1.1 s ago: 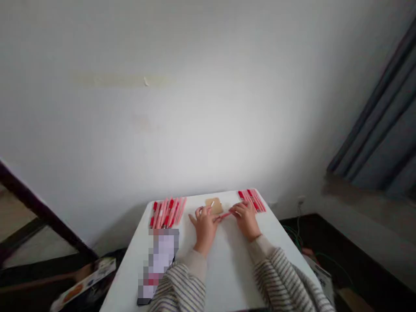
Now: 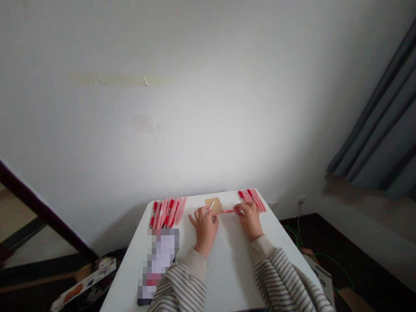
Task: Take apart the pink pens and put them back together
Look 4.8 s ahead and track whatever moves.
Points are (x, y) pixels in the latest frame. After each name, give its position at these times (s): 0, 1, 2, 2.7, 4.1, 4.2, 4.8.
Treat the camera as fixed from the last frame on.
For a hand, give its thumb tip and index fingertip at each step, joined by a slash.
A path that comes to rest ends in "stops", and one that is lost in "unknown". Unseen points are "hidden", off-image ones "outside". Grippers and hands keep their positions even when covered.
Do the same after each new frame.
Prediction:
left hand: (216, 217)/(215, 217) (220, 219)/(219, 215) (222, 220)/(223, 218) (221, 220)/(221, 219) (208, 213)/(205, 213) stops

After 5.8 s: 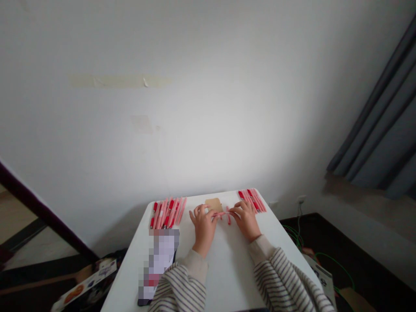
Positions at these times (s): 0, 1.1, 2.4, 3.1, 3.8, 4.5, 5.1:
translucent pink pen barrel: (216, 215) (208, 211) (211, 213) (204, 211) stops
white pen refill: (224, 213) (227, 208) (223, 212) (222, 212) (222, 211) (221, 215) (217, 207)
left hand: (218, 215)/(218, 214) (208, 210)/(205, 213) (215, 216)/(216, 212) (209, 216)/(210, 215) (208, 218)/(207, 214) (218, 218)/(219, 215) (211, 214)/(211, 213)

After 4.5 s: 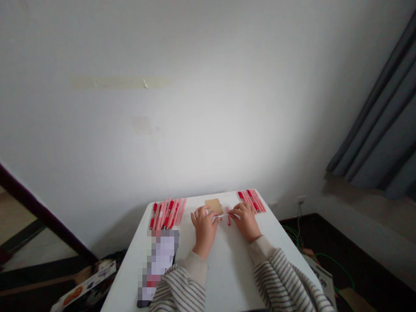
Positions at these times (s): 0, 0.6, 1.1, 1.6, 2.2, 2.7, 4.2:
white pen refill: (221, 216) (216, 208) (213, 212) (211, 212) (208, 209) stops
left hand: (218, 218)/(218, 216) (211, 215)/(211, 214) (211, 221)/(209, 217) (212, 221)/(209, 218) (212, 223)/(208, 215) (211, 226)/(205, 213) (216, 224)/(212, 214)

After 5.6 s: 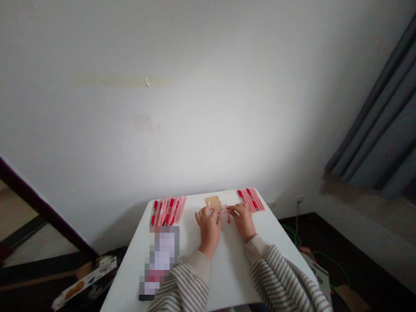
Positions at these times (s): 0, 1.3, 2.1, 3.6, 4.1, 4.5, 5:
pink pen section with red end: (228, 217) (228, 217) (228, 217) (226, 211) (224, 212) (223, 213) (231, 207)

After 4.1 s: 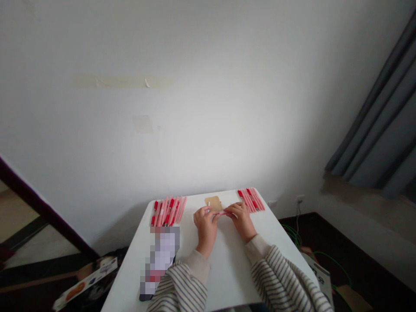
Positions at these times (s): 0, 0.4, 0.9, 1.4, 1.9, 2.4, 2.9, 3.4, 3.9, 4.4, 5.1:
pink pen section with red end: (224, 212) (223, 213) (231, 207) (228, 209) (225, 217) stops
white pen refill: (209, 205) (209, 205) (209, 205) (209, 205) (209, 205) (209, 205) (209, 209) (212, 210) (218, 210) (220, 213) (224, 210)
left hand: (219, 214)/(218, 214) (219, 214)/(219, 213) (217, 216)/(215, 212) (213, 217)/(213, 213) (211, 219)/(211, 215) (208, 220)/(208, 212) (209, 220)/(209, 215) (208, 219)/(208, 214) (213, 217)/(213, 218) (213, 217)/(213, 215) (205, 215)/(207, 212)
right hand: (226, 212)/(223, 211) (225, 213)/(223, 212) (232, 207)/(230, 205) (229, 209)/(227, 207) (226, 215)/(222, 216) (228, 214)/(222, 211) (227, 215)/(223, 212) (225, 216)/(223, 212) (228, 212)/(224, 205) (228, 211)/(226, 211) (230, 210)/(227, 209)

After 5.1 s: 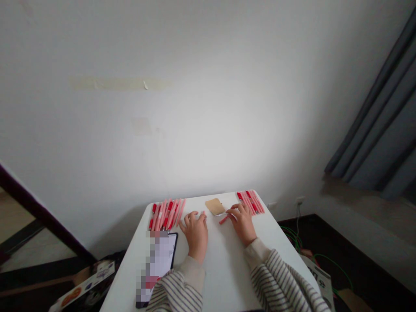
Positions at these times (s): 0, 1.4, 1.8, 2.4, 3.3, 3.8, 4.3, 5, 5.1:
translucent pink pen barrel: (202, 216) (203, 213) (204, 213) (203, 213) (206, 216) (208, 216) (214, 218) stops
left hand: (204, 219)/(205, 215) (210, 220)/(213, 219) (211, 220)/(213, 219) (210, 219)/(212, 214) (203, 217)/(203, 216) (204, 218)/(206, 215) (210, 218)/(212, 216) stops

